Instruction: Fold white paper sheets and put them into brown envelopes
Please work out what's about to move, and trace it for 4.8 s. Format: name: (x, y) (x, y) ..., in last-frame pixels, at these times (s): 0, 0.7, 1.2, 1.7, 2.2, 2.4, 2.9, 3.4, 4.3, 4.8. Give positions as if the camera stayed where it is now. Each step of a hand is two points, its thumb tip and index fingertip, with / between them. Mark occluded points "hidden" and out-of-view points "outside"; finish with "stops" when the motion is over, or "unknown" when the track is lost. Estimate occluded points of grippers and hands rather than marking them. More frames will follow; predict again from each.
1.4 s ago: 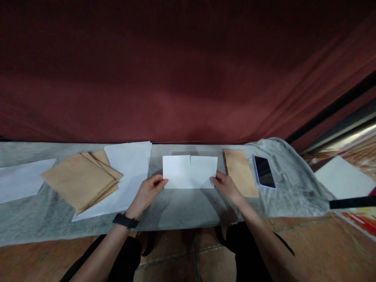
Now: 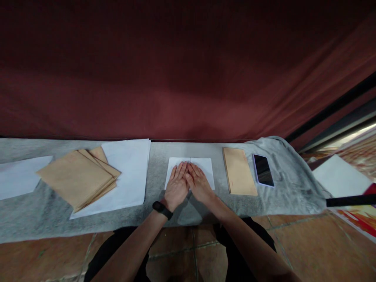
left hand: (188, 179)/(190, 167) (186, 173)/(187, 161) (183, 171)/(179, 159) (176, 170)/(170, 161) (188, 178)/(186, 166) (186, 176)/(181, 164) (179, 174)/(173, 163) (184, 176)/(182, 163) (189, 179)/(192, 166) (186, 171)/(185, 160)
right hand: (188, 176)/(187, 165) (187, 169)/(188, 160) (191, 171)/(195, 160) (201, 172)/(207, 161) (191, 178)/(192, 166) (193, 178)/(195, 166) (199, 177)/(205, 165) (197, 178)/(199, 165) (189, 173)/(189, 163) (191, 169)/(193, 159)

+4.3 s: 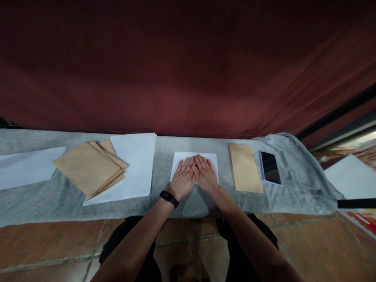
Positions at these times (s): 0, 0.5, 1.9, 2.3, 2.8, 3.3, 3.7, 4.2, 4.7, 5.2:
white paper sheet: (195, 168) (195, 168) (195, 168) (195, 168) (195, 168) (209, 148) (196, 161) (190, 168) stops
left hand: (194, 173)/(197, 161) (191, 165)/(191, 155) (192, 176)/(193, 163) (184, 172)/(180, 160) (179, 165)/(173, 156) (180, 160)/(180, 156) (183, 165)/(177, 151) (175, 166)/(169, 149) (196, 177)/(192, 163) (193, 177)/(183, 163)
right hand: (194, 168)/(194, 158) (196, 163)/(198, 154) (190, 177)/(193, 164) (195, 177)/(202, 163) (183, 186)/(191, 168) (219, 153)/(209, 146) (214, 163)/(215, 159) (210, 166)/(207, 159) (191, 179)/(189, 166) (199, 175)/(204, 162)

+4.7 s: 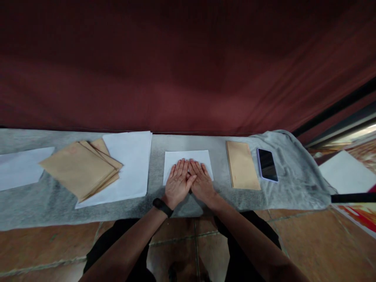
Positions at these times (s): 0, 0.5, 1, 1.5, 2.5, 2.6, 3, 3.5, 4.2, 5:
left hand: (193, 176)/(189, 162) (190, 176)/(180, 162) (179, 171)/(172, 159) (186, 166)/(187, 156) (175, 164)/(169, 154) (174, 165)/(168, 154) (188, 175)/(190, 163) (188, 177)/(189, 165) (182, 171)/(179, 158) (186, 163)/(185, 152)
right hand: (189, 178)/(186, 165) (196, 174)/(201, 161) (202, 170)/(208, 158) (187, 165)/(188, 156) (199, 164)/(206, 153) (200, 164)/(207, 154) (189, 174)/(189, 162) (196, 173)/(198, 160) (201, 169)/(204, 157) (189, 162)/(192, 153)

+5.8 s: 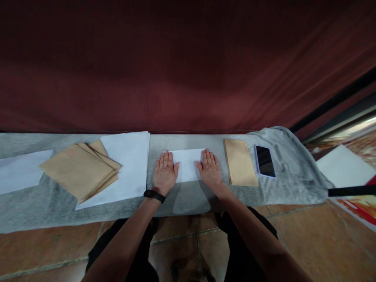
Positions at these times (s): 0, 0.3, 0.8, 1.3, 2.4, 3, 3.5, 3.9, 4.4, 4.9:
left hand: (177, 164)/(171, 154) (176, 166)/(169, 154) (188, 176)/(187, 163) (179, 171)/(174, 158) (193, 166)/(192, 156) (191, 162)/(191, 153) (187, 162)/(187, 151) (186, 165)/(182, 153) (177, 165)/(170, 154) (192, 173)/(186, 159)
right hand: (197, 162)/(204, 152) (200, 164)/(204, 153) (191, 171)/(192, 159) (197, 168)/(199, 156) (186, 186)/(186, 173) (180, 197)/(178, 184) (187, 181)/(187, 169) (194, 167)/(194, 157) (201, 163)/(205, 152) (207, 161)/(210, 155)

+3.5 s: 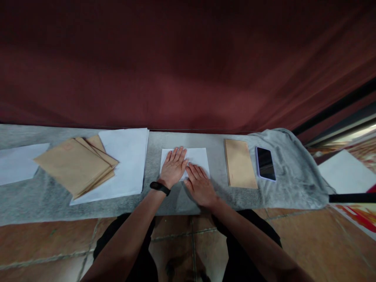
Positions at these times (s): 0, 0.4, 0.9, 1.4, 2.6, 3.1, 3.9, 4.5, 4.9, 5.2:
white paper sheet: (184, 164) (184, 164) (184, 164) (184, 164) (183, 173) (186, 180) (185, 167) (185, 169) stops
left hand: (186, 161)/(186, 150) (184, 164)/(181, 152) (176, 164)/(169, 152) (190, 173)/(185, 158) (168, 154)/(172, 151) (169, 173)/(176, 168) (173, 171)/(173, 160) (169, 172)/(168, 158) (187, 183)/(189, 166) (184, 182)/(185, 166)
right hand: (185, 181)/(185, 169) (192, 167)/(193, 156) (200, 162)/(204, 152) (206, 161)/(209, 155) (191, 188)/(184, 187) (204, 195)/(189, 186) (201, 169)/(201, 158) (201, 171)/(200, 161) (181, 176)/(181, 163) (182, 180)/(185, 166)

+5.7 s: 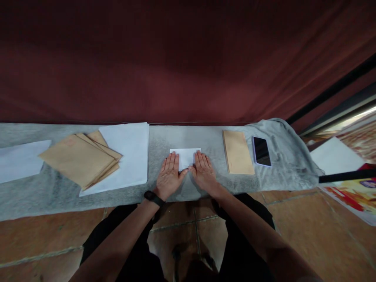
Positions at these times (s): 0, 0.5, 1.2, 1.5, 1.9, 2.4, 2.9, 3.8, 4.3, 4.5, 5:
left hand: (186, 170)/(178, 156) (180, 168)/(173, 156) (185, 164)/(183, 152) (185, 164)/(178, 152) (183, 164)/(178, 152) (194, 171)/(195, 159) (202, 184)/(202, 168) (202, 187)/(201, 173) (189, 175)/(188, 159) (188, 170)/(183, 155) (190, 165)/(187, 153)
right hand: (191, 168)/(195, 155) (196, 164)/(201, 153) (188, 161)/(191, 151) (192, 162)/(198, 151) (196, 162)/(200, 151) (200, 162)/(201, 151) (202, 160)/(204, 149) (191, 162)/(187, 154) (191, 164)/(188, 154) (192, 164)/(190, 153) (194, 164)/(196, 151)

